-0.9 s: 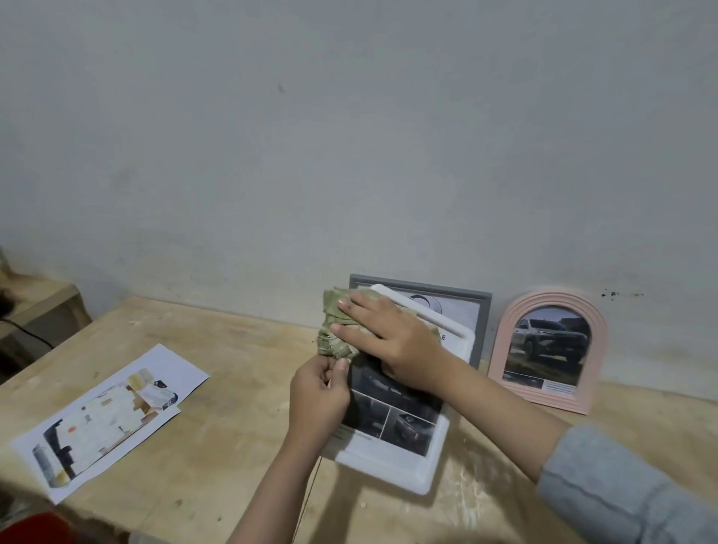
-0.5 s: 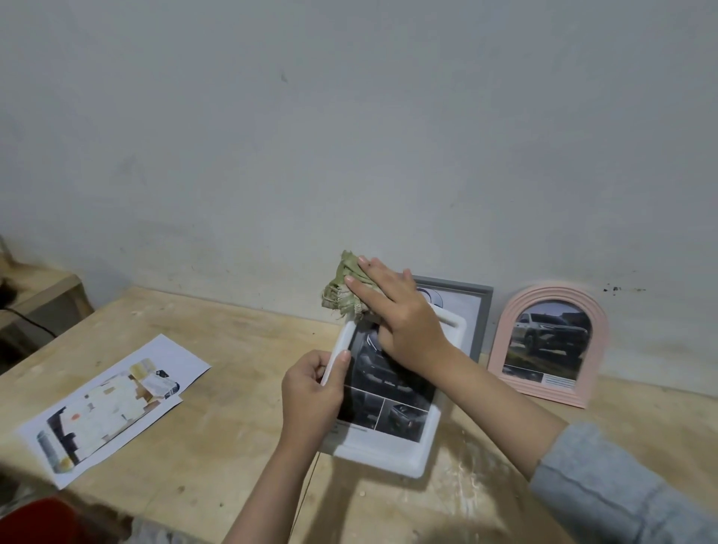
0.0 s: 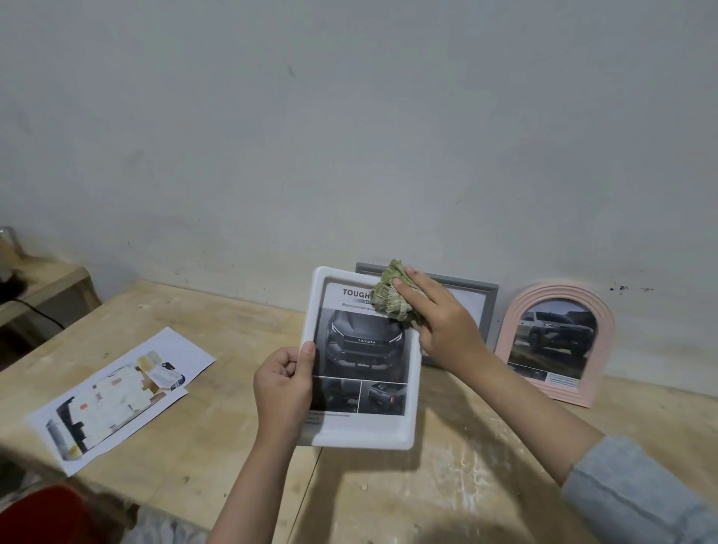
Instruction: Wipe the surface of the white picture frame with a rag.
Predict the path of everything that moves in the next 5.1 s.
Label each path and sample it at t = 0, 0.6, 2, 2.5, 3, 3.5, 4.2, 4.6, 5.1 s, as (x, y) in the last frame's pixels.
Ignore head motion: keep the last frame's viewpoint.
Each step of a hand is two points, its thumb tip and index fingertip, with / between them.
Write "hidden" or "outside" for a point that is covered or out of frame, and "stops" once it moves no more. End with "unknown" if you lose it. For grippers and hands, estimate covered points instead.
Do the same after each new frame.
white picture frame: (361, 359) (332, 332) (321, 341) (370, 374) (349, 394) (304, 399) (184, 359) (183, 357) (208, 351)
green rag: (394, 294) (382, 343) (363, 355) (319, 318) (302, 405) (294, 469) (305, 350) (301, 337) (298, 340)
left hand: (308, 342)/(313, 366) (282, 330)/(296, 353) (287, 345)/(294, 363) (319, 358)/(325, 372) (282, 368)/(310, 374) (253, 401)/(262, 414) (129, 364)/(146, 379) (132, 352)/(145, 367) (166, 343)/(172, 361)
right hand: (429, 319)/(400, 279) (415, 372)/(385, 330) (367, 348)/(345, 326) (360, 348)/(320, 311) (341, 421)/(295, 402) (333, 459)/(283, 462) (301, 343)/(288, 325) (292, 328)/(280, 320) (283, 329)/(282, 317)

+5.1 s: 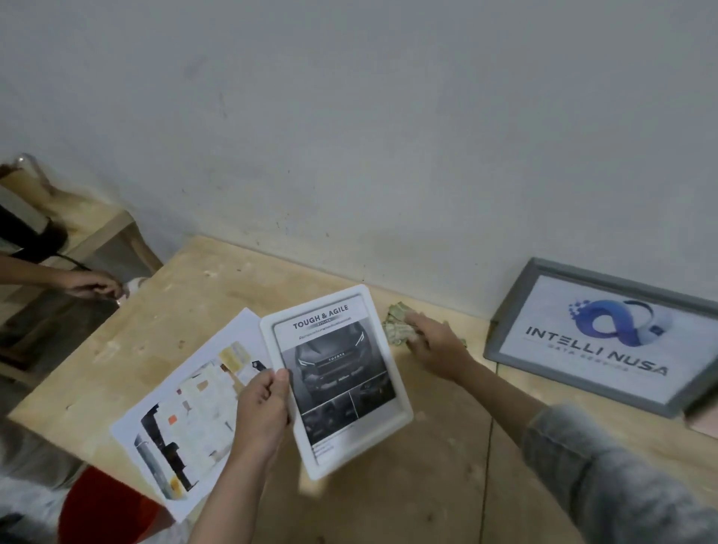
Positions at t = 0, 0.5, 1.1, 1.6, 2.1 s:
white picture frame: (337, 379) (543, 393) outside outside outside
left hand: (282, 368)/(291, 390) (488, 352)/(499, 360) outside outside outside
right hand: (414, 336)/(408, 315) (622, 385)/(600, 384) outside outside outside

